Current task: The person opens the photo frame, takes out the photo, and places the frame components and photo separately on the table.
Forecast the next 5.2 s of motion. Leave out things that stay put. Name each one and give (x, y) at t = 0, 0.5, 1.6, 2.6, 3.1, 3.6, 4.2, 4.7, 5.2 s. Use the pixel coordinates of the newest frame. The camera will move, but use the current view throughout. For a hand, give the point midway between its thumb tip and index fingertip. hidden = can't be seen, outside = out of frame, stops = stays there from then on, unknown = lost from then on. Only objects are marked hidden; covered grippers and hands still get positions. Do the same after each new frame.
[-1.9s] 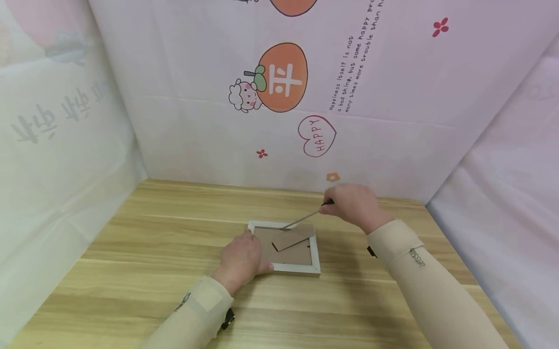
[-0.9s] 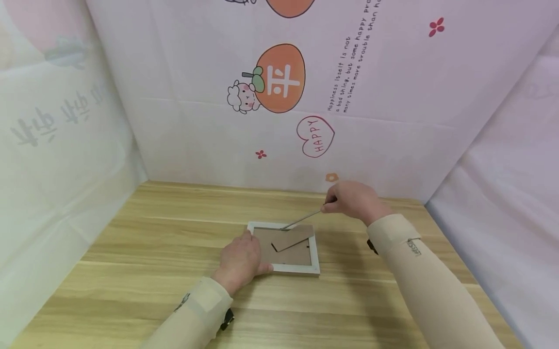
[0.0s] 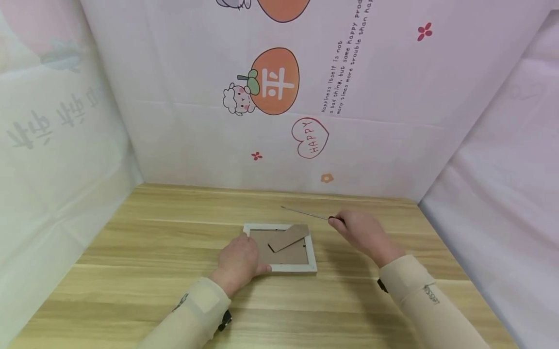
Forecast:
black-handled screwdriver: (327, 219) (325, 219) (326, 227) (322, 232) (313, 236) (310, 235) (306, 232) (303, 230) (301, 229)
left hand: (265, 260) (267, 266) (270, 253) (270, 262) (270, 267) (269, 274) (268, 285) (268, 289) (270, 281)
right hand: (340, 227) (339, 228) (339, 237) (335, 244) (324, 249) (320, 247) (316, 243) (313, 241) (310, 239)

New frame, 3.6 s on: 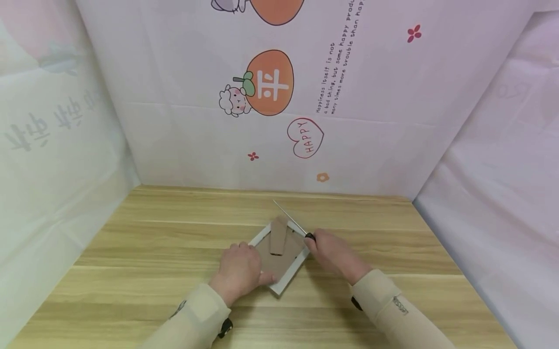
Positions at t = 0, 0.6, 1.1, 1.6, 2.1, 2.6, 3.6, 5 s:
black-handled screwdriver: (306, 233) (302, 230) (299, 228) (297, 228) (295, 228) (296, 228) (320, 245) (318, 238)
left hand: (266, 272) (266, 283) (266, 286) (267, 279) (269, 277) stops
right hand: (316, 244) (312, 241) (309, 238) (306, 237) (305, 237) (307, 237) (334, 253) (333, 246)

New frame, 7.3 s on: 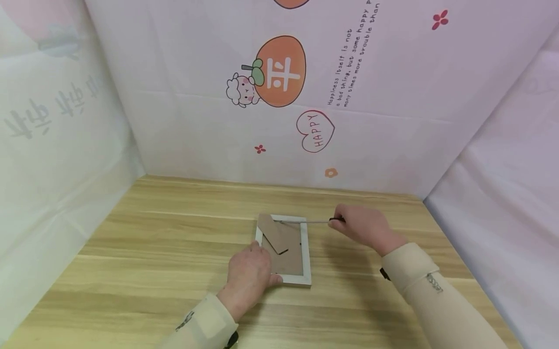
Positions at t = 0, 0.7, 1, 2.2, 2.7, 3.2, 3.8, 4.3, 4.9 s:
black-handled screwdriver: (327, 221) (327, 220) (326, 225) (324, 210) (324, 212) (324, 212) (323, 207) (322, 203) (324, 209)
right hand: (340, 226) (339, 225) (340, 230) (337, 214) (337, 217) (336, 216) (336, 210) (335, 205) (338, 212)

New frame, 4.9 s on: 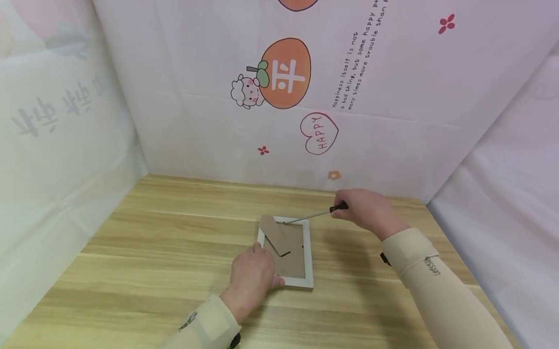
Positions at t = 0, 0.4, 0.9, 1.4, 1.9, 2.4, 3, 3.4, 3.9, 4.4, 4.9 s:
black-handled screwdriver: (328, 211) (327, 208) (327, 209) (334, 226) (335, 230) (315, 234) (309, 233) (307, 231) (307, 228) (314, 230) (322, 237)
left hand: (277, 275) (277, 278) (277, 277) (278, 276) (278, 276) (275, 278) (276, 283) (280, 290) (285, 294) (268, 270) (268, 247)
right hand: (341, 214) (339, 212) (340, 214) (350, 233) (345, 241) (328, 250) (319, 251) (319, 245) (318, 239) (326, 242) (334, 251)

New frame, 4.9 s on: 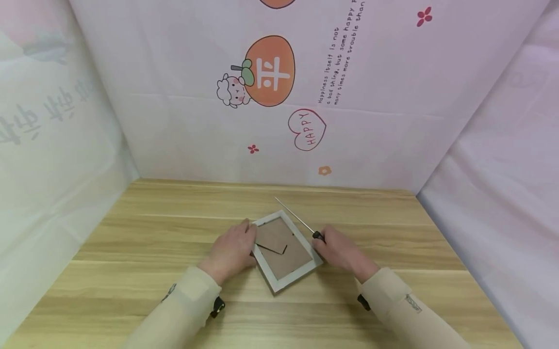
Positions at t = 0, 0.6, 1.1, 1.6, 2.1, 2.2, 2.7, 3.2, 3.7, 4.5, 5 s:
left hand: (260, 245) (258, 252) (258, 260) (256, 266) (257, 270) (256, 270) (265, 261) (263, 268) (262, 272) (266, 273) (267, 269)

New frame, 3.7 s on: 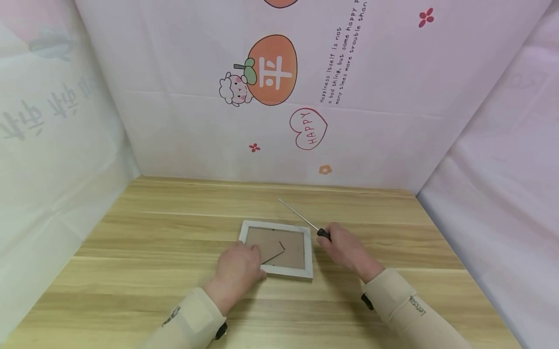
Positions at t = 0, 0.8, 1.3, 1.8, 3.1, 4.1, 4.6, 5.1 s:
black-handled screwdriver: (317, 230) (318, 231) (318, 231) (320, 235) (319, 246) (321, 238) (322, 230) (323, 237)
left hand: (263, 269) (267, 270) (268, 267) (270, 265) (273, 259) stops

